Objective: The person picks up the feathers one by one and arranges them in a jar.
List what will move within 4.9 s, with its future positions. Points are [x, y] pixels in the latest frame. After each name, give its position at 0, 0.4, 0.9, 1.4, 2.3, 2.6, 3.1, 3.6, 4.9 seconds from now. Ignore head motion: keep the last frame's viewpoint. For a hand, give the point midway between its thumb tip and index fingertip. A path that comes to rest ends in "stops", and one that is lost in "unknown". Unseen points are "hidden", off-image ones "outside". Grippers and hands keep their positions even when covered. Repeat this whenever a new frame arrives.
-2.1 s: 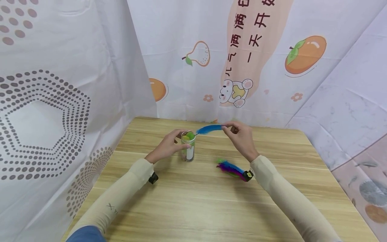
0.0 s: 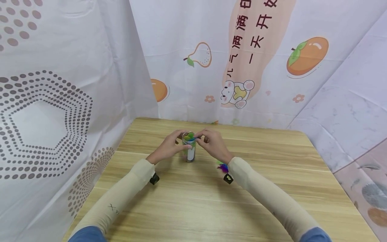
blue feather: [231, 167] [231, 167] [231, 167] [231, 167] [231, 167] [231, 167] [230, 167] [230, 166] [238, 156]
right hand: [193, 140] [197, 138] [196, 141] [219, 152] [244, 174] [245, 175] [242, 178] [246, 178] [251, 160]

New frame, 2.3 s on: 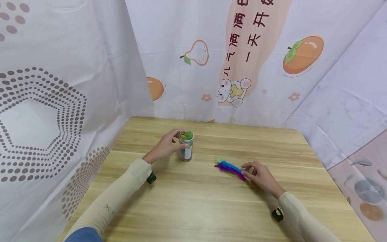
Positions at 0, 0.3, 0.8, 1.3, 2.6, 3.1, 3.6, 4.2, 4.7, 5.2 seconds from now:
blue feather: [230, 166] [230, 166] [230, 167] [230, 166] [237, 156] [236, 152] [238, 151] [237, 148] [236, 146] [234, 143]
right hand: [241, 172] [242, 173] [239, 176] [243, 176] [248, 158] [248, 154] [248, 152] [247, 149] [245, 146] [243, 143]

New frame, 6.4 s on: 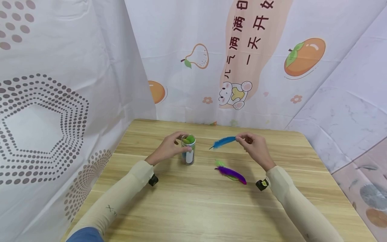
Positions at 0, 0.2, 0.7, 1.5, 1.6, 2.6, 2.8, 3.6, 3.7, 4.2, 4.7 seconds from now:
blue feather: [223, 141] [222, 140] [217, 136] [210, 130] [209, 130] [195, 136] [193, 137] [189, 142] [189, 142] [188, 143] hidden
right hand: [236, 139] [234, 138] [229, 134] [222, 128] [221, 127] [207, 132] [204, 134] [192, 140] stops

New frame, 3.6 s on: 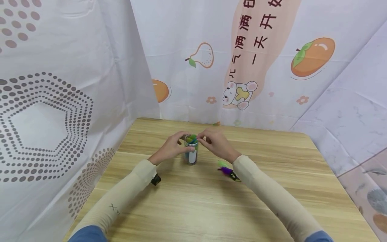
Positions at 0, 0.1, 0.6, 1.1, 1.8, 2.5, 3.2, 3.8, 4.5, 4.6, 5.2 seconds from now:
purple feather: [227, 171] [227, 171] [227, 171] [227, 171] [227, 171] [227, 171] [227, 171] [238, 176] [242, 175] stops
right hand: [196, 140] [195, 140] [191, 141] [193, 140] [215, 147] [230, 156] [237, 174] [243, 181] [248, 175] [248, 175] [249, 170]

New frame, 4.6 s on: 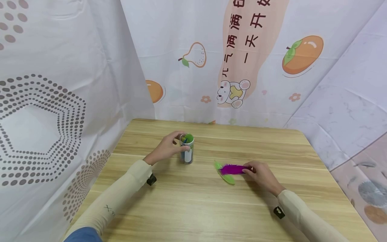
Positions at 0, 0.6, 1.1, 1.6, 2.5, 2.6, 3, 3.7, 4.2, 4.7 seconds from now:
magenta feather: [233, 169] [231, 165] [233, 167] [233, 164] [234, 159] [233, 157] [234, 157] [232, 155] [230, 151] [227, 148]
purple feather: [234, 170] [234, 169] [236, 170] [235, 168] [219, 141] stops
right hand: [243, 172] [243, 167] [244, 166] [245, 163] [246, 159] [245, 158] [245, 157] [244, 155] [242, 151] [240, 148]

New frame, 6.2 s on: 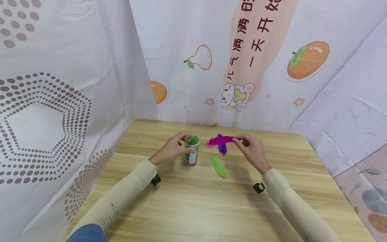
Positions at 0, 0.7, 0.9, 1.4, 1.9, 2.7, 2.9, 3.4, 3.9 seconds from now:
magenta feather: [220, 141] [212, 136] [210, 136] [201, 138] [195, 142] [192, 143] stops
right hand: [233, 140] [225, 136] [222, 135] [212, 136] [202, 139] [193, 142] [194, 143] [210, 138] [224, 145]

